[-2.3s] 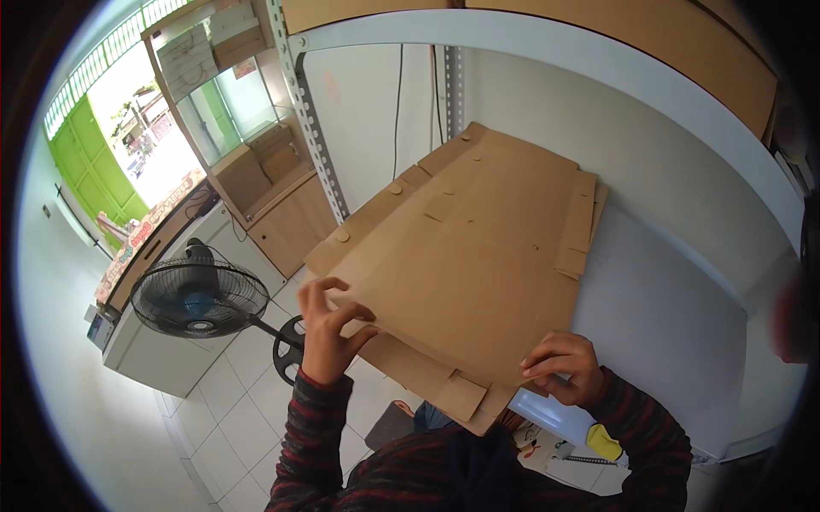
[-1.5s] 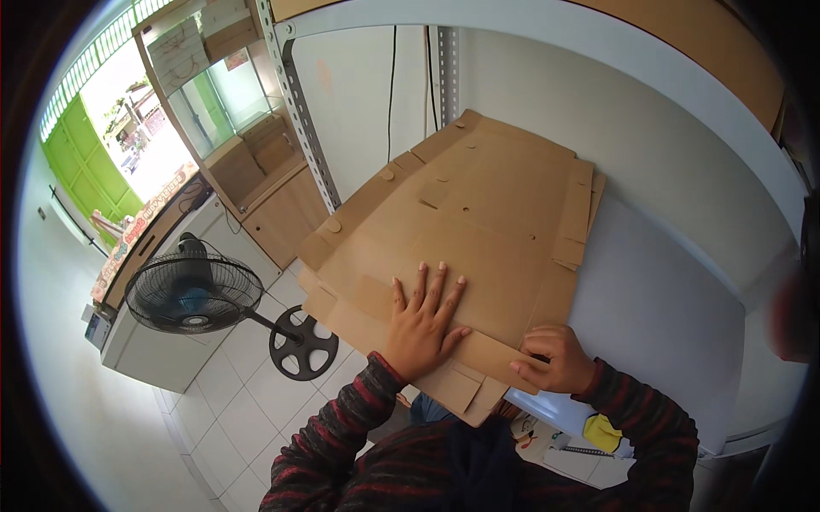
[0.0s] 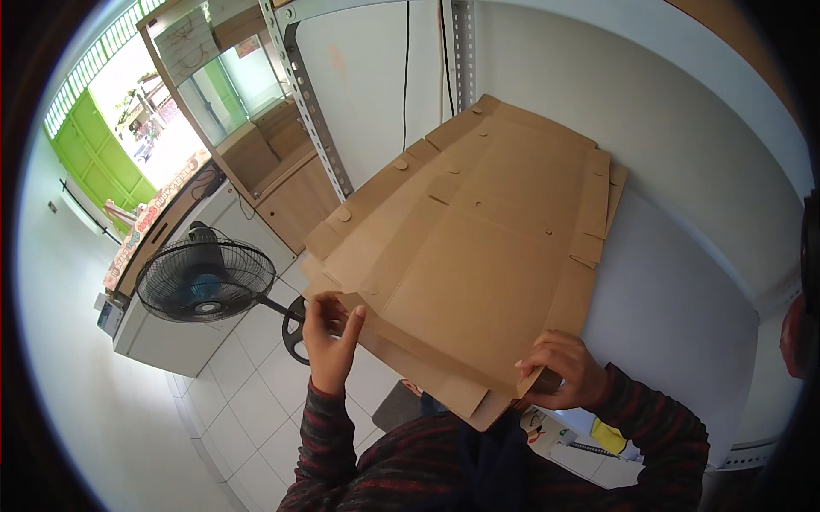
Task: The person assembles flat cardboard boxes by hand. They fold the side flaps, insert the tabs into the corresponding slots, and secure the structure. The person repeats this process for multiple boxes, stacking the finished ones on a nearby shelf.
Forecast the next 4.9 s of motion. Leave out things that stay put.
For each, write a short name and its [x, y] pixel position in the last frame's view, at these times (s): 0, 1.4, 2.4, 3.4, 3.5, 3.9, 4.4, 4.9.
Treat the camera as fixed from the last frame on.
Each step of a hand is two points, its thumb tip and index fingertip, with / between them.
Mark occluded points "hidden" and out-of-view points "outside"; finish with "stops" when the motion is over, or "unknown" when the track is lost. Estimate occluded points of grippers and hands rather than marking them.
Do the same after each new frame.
brown cardboard box blank: [493, 243] [505, 246] [504, 244] [491, 260] stops
left hand: [358, 314]/[343, 299] [414, 290]/[399, 273] [448, 324]/[432, 295] [381, 244]/[381, 262] [391, 235]/[382, 247] [443, 249]/[435, 240] [448, 254]/[438, 242] [434, 174]/[432, 183]
right hand: [520, 395]/[520, 366] [591, 269]/[598, 286] [553, 318]/[548, 289] [589, 254]/[601, 273] [588, 252]/[597, 272] [589, 249]/[587, 254] [574, 258]/[570, 240] [587, 197]/[587, 186]

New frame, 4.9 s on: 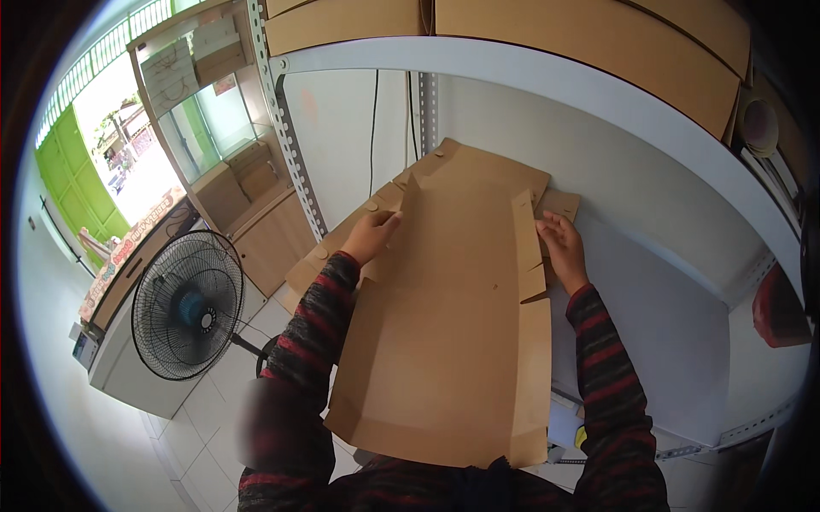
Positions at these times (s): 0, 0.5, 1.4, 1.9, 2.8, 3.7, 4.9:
brown cardboard box blank: [456, 287] [455, 287] [464, 292] [463, 288] [450, 292] [459, 271] [492, 257]
left hand: [400, 214]/[397, 223] [430, 244]/[415, 239] [336, 167]/[384, 174] [350, 139]/[386, 135] [385, 126]/[397, 137] [314, 296]/[312, 284] [442, 353]/[444, 277]
right hand: [539, 224]/[541, 215] [509, 248]/[510, 231] [599, 212]/[560, 195] [599, 170]/[578, 151] [556, 189]/[566, 155] [606, 216]/[601, 217] [561, 261]/[550, 250]

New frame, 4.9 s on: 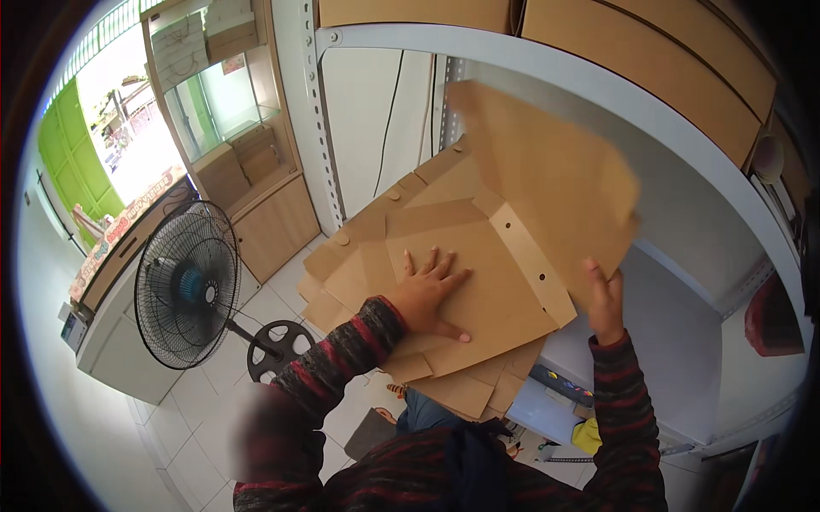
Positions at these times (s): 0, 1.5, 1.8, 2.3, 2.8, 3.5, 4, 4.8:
brown cardboard box blank: [519, 253] [509, 282] [515, 282] [475, 289] [496, 276] [516, 303] [512, 310] [509, 310]
left hand: [462, 345]/[466, 270] [516, 306]/[503, 241] [512, 305]/[494, 232] [501, 318]/[495, 250] [502, 330]/[499, 280] [561, 370]/[573, 298] [539, 364]/[555, 291] [507, 326]/[509, 276]
right hand: [586, 262]/[575, 251] [647, 269]/[622, 256] [651, 270]/[622, 249] [580, 319]/[520, 286] [609, 258]/[560, 252] [594, 278]/[576, 265] [667, 250]/[628, 246] [639, 271]/[633, 247]

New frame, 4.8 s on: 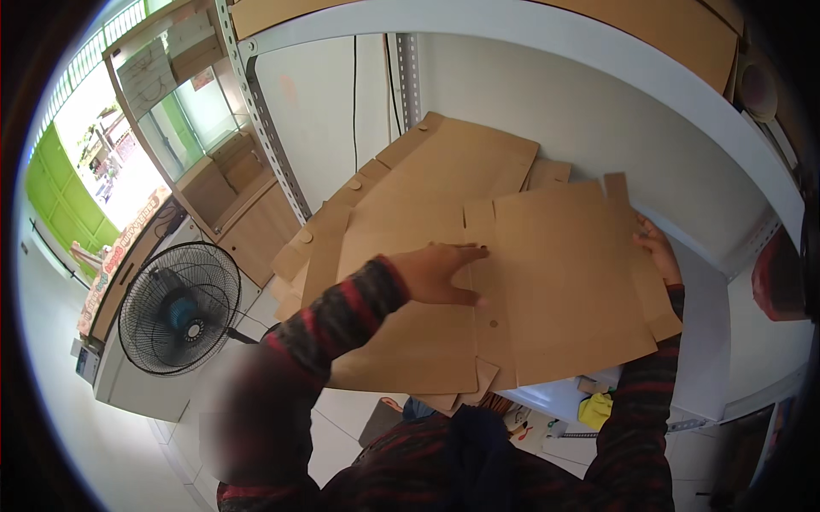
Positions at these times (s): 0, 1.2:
brown cardboard box blank: [489, 289] [499, 259]
left hand: [480, 309]/[482, 254] [322, 287]/[326, 298]
right hand: [632, 235]/[625, 210] [693, 221]/[652, 199]

